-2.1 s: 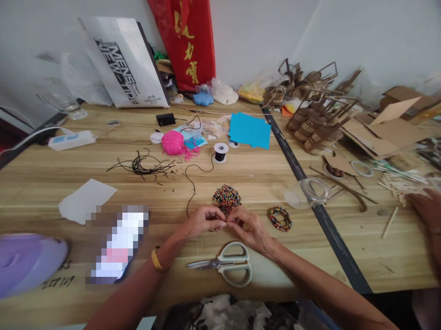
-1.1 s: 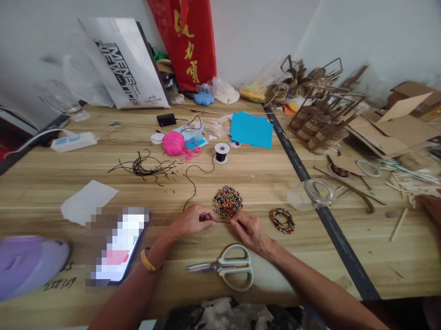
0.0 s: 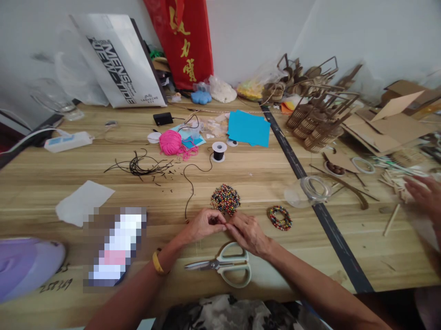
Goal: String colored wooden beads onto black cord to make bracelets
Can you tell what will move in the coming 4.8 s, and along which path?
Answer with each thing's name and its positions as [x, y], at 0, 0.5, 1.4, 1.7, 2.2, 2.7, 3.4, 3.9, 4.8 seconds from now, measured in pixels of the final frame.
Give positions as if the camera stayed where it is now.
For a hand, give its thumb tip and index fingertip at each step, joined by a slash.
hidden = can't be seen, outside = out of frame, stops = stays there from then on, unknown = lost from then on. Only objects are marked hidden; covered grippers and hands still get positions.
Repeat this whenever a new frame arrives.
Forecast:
small wooden bead: hidden hidden hidden hidden [235, 206] [227, 221] stops
left hand: [229, 229]/[225, 229] [225, 225]/[223, 226] stops
right hand: [228, 227]/[229, 232] [246, 205]/[245, 208] [236, 214]/[237, 213] [242, 209]/[239, 210] [238, 209]/[236, 210] [227, 224]/[227, 224] [228, 219]/[225, 221] [226, 221]/[226, 221] [226, 222]/[226, 222]

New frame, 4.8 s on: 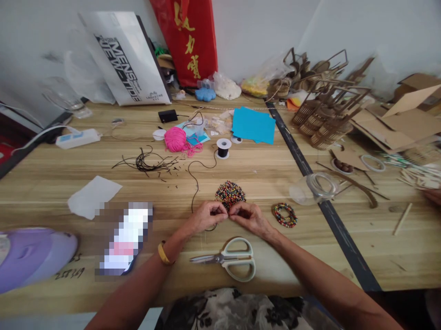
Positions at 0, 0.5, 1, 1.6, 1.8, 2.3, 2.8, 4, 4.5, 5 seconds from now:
left hand: [228, 217]/[226, 218] [228, 218]/[226, 219] [227, 218]/[226, 219] [227, 220]/[228, 219] [229, 221]/[227, 218] [230, 221]/[227, 220] [229, 223]/[227, 219] [213, 228]/[217, 230] [216, 228]/[219, 229] [221, 222]/[223, 219]
right hand: [230, 217]/[231, 217] [230, 218]/[231, 217] [230, 219]/[230, 218] [230, 219]/[230, 218] [230, 219]/[231, 219] [229, 220]/[231, 219] [229, 221]/[230, 221] [228, 229]/[224, 227] [229, 226]/[225, 226] [229, 225]/[225, 223]

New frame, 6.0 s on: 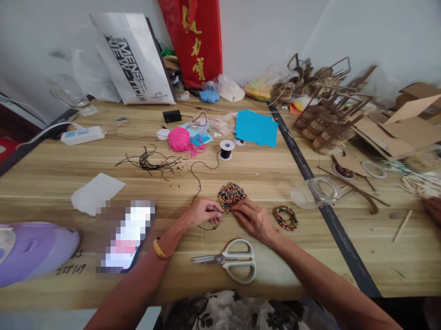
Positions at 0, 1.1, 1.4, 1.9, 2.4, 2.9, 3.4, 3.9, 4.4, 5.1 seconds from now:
left hand: [225, 217]/[222, 215] [222, 211]/[219, 212] [222, 210]/[220, 210] [223, 210]/[222, 210] [224, 211]/[222, 212] [228, 215]/[226, 216] [226, 207]/[222, 210] [227, 209]/[223, 212] stops
right hand: [236, 214]/[231, 211] [233, 214]/[230, 214] [235, 213]/[231, 214] [236, 211]/[232, 211] [233, 213]/[231, 216] [234, 215]/[230, 215] [228, 225]/[223, 225] [234, 226]/[228, 227] [235, 214]/[232, 213] [239, 232]/[239, 233]

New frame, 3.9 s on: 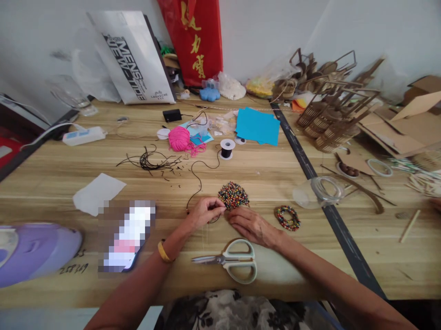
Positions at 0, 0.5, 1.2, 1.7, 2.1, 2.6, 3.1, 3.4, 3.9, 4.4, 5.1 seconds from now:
small wooden bead: hidden hidden hidden hidden [238, 213] [233, 215] [232, 216] stops
left hand: [227, 209]/[223, 212] [227, 212]/[225, 215] [227, 213]/[225, 216] [227, 213]/[225, 216] [224, 206]/[220, 208] [228, 216]/[226, 216] [227, 217]/[227, 218] [228, 218]/[228, 220] stops
right hand: [234, 226]/[228, 227] [235, 214]/[233, 213] [239, 233]/[239, 234] [242, 224]/[240, 226] [238, 215]/[239, 216] [234, 216]/[233, 214] [233, 218]/[233, 217] [233, 219]/[232, 217] stops

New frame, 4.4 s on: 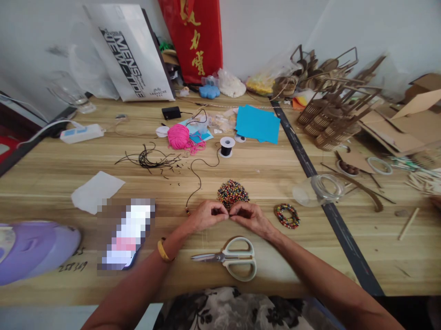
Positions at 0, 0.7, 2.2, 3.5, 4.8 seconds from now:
left hand: [227, 217]/[227, 219] [227, 219]/[228, 219] [229, 224]/[228, 223] [218, 202]/[213, 204] [225, 216]/[225, 218]
right hand: [231, 219]/[231, 217] [231, 219]/[232, 218] [233, 223]/[230, 223] [221, 205]/[218, 204] [231, 215]/[229, 215]

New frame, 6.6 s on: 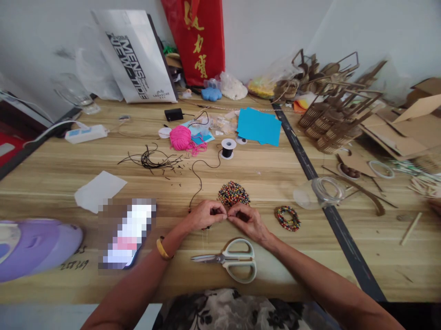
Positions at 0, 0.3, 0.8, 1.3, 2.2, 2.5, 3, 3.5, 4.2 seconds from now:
left hand: [225, 218]/[225, 220] [226, 219]/[226, 219] [225, 218]/[225, 217] [225, 218]/[224, 218] [227, 217]/[230, 213] [228, 220]/[227, 220] [227, 217]/[226, 221] [228, 219]/[226, 221] [217, 205]/[216, 206]
right hand: [229, 218]/[229, 219] [229, 218]/[229, 219] [229, 218]/[230, 219] [229, 218]/[229, 219] [232, 220]/[229, 220] [232, 221]/[229, 221] [233, 221]/[229, 221] [231, 220]/[229, 222] [238, 202]/[233, 201]

